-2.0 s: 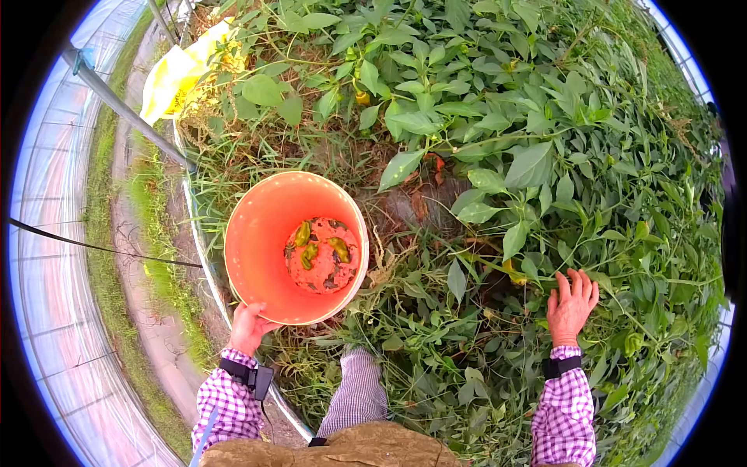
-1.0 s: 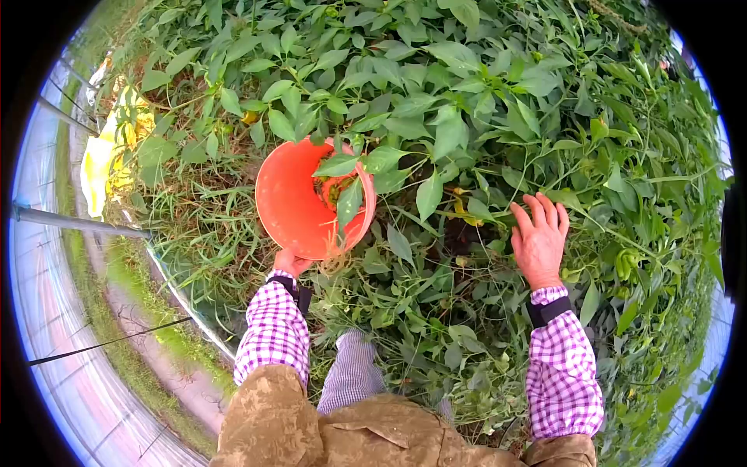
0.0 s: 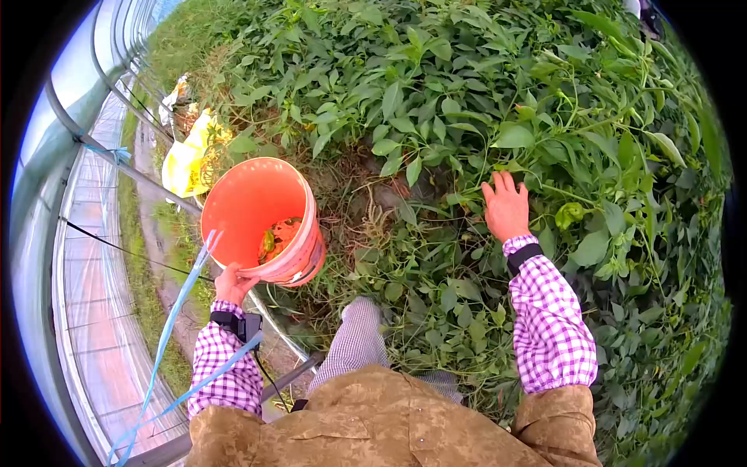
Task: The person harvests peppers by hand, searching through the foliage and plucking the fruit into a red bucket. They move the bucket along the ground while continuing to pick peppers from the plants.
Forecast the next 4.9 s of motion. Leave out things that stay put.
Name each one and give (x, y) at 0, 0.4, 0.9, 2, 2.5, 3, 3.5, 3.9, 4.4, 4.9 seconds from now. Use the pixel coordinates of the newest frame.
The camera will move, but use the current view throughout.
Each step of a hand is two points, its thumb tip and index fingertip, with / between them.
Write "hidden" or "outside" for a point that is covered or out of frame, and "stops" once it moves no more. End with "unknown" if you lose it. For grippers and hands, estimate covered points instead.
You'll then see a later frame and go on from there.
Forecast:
red plastic bucket: (264, 222) (281, 208) (343, 206) (373, 200) (366, 206) (362, 215) (367, 190) stops
left hand: (237, 260)/(242, 259) (248, 231)/(252, 232) (303, 207)/(303, 207) (341, 205)/(341, 206) (332, 195)/(334, 196) (327, 205)/(321, 216) (450, 132)/(468, 122) (559, 157)/(585, 154) (530, 123)/(555, 116) (507, 119)/(529, 101)
right hand: (495, 203)/(489, 181) (493, 198)/(489, 175) (501, 201)/(501, 180) (509, 204)/(509, 186) (511, 204)/(512, 187) (513, 207)/(514, 191) (498, 190)/(498, 174) (478, 165)/(482, 147) (631, 165)/(625, 173) (534, 74)/(538, 66)

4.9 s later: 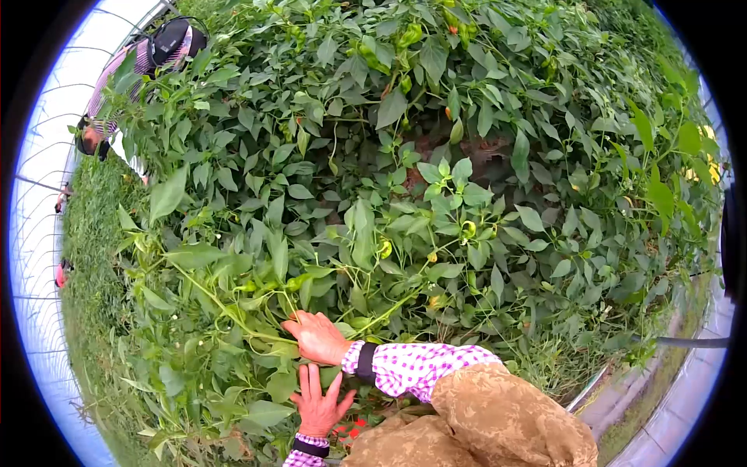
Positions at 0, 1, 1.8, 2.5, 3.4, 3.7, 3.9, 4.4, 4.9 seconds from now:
tall weed with drooping brown seed spikes: (219, 403) (219, 403) (219, 403) (219, 403) (219, 403) (160, 384) (147, 392) (137, 377) (199, 412)
left hand: (350, 391)/(337, 372) (332, 369)/(313, 340) (286, 434)/(267, 419) outside outside outside outside outside outside
right hand: (300, 336)/(289, 323) (358, 344)/(356, 316) (373, 299)/(364, 278) (366, 282)/(368, 266) (225, 365)/(226, 354) (202, 362)/(204, 351) (197, 374)/(201, 367) (197, 382)/(197, 375) (205, 413)/(195, 406)

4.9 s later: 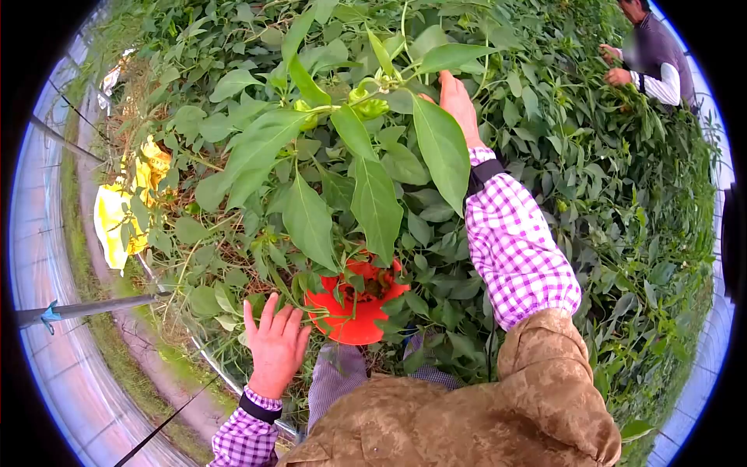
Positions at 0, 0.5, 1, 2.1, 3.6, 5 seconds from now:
left hand: (303, 326)/(300, 310) (300, 299)/(304, 288) (356, 284)/(362, 273) (357, 213)/(359, 220) (284, 246)/(289, 240) (285, 207)/(288, 214)
right hand: (426, 89)/(443, 76) (441, 185)/(447, 177) (426, 167)/(419, 161) (418, 346)/(405, 323) (341, 265)/(338, 251) (509, 169)/(515, 150)

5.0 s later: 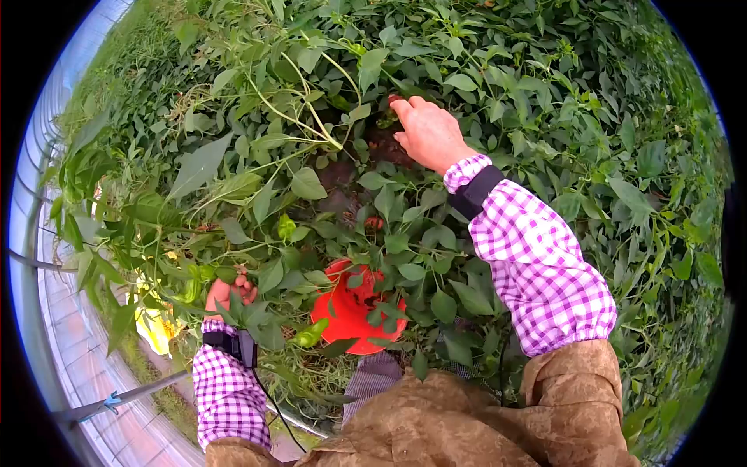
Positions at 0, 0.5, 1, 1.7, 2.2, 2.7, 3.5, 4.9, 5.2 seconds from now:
red plastic bucket: (358, 307) (358, 307) (358, 307) (358, 307) (358, 307) (358, 307) (358, 307) (358, 307) (365, 290)
left hand: (235, 262)/(241, 267) (228, 266)/(234, 268) (231, 266)/(236, 268) (231, 275)/(242, 280) (240, 271)/(247, 273) (235, 262)/(243, 263) (231, 273)/(240, 269) (343, 332)/(344, 328) (358, 306)/(355, 299)
right hand: (402, 134)/(399, 111) (440, 264)/(439, 250) (466, 281)/(459, 274) (416, 149)/(413, 139) (532, 224)/(535, 195) (534, 237)/(539, 206) (535, 239)/(538, 209) (472, 214)/(471, 200) (431, 287)/(428, 278)

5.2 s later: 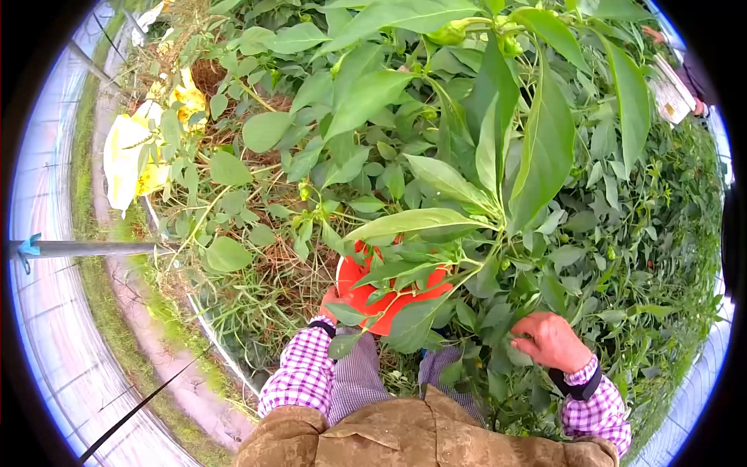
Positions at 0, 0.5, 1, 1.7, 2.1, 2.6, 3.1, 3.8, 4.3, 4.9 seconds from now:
red plastic bucket: (392, 284) (367, 297) (226, 358) (187, 330) (168, 324) (162, 305) (142, 285) (154, 301) (126, 283) (123, 255)
tall leafy weed with seed spikes: (224, 189) (224, 189) (224, 189) (224, 189) (224, 189) (224, 189) (224, 189) (296, 15) outside (579, 119)
left hand: (352, 290)/(350, 278) (336, 309)/(320, 304) (220, 387)/(215, 382) (198, 363)/(199, 357) (186, 357)/(187, 353) (178, 368)/(181, 363) (173, 385)/(177, 381) (183, 398)/(191, 396) (164, 392)/(168, 387) (148, 385)/(154, 377)
right hand: (518, 339)/(519, 326) (403, 345)/(390, 323) (366, 292)/(369, 289) (493, 215)/(510, 180) (398, 241)/(401, 222) (347, 118)/(353, 92) (294, 107)/(295, 102) (320, 54)/(332, 37) (521, 38)/(519, 45) (517, 178)/(527, 180)

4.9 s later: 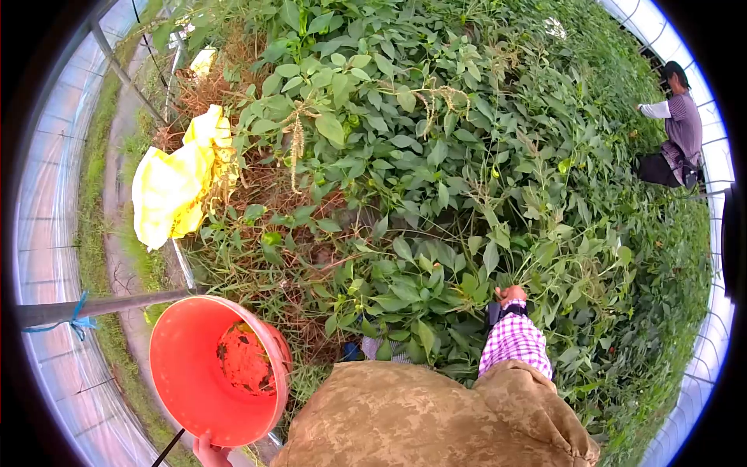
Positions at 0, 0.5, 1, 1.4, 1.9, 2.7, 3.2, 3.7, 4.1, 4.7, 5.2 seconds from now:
red plastic bucket: (221, 370) (200, 368) (142, 276) (170, 175) (181, 167) (171, 198) (180, 239) (166, 271) (164, 267) (164, 265) (166, 260)
long green pepper: hidden hidden hidden hidden hidden hidden (262, 179) (262, 179) (263, 179) (161, 178) (149, 174)
tall leafy weed with seed spikes: (560, 257) (568, 237) (568, 224) (555, 220) (530, 197) hidden hidden hidden hidden hidden hidden
left hand: (204, 430)/(206, 423) (180, 438)/(180, 427) (109, 378)/(112, 360) (127, 238)/(134, 235) (143, 215)/(150, 218) (143, 244)/(149, 243) (146, 289)/(149, 287) (141, 323)/(145, 321) (140, 315)/(145, 314) (143, 317)/(144, 316) (143, 308)/(147, 305)
right hand: (499, 293)/(506, 295) (535, 269)/(535, 268) (540, 249)/(535, 252) (529, 244)/(524, 255) (470, 214)/(474, 215) (284, 246)/(290, 246) (299, 206)/(304, 199) (329, 187)/(330, 182) (326, 183)/(328, 178) (268, 184)/(273, 180) (219, 164)/(227, 172)

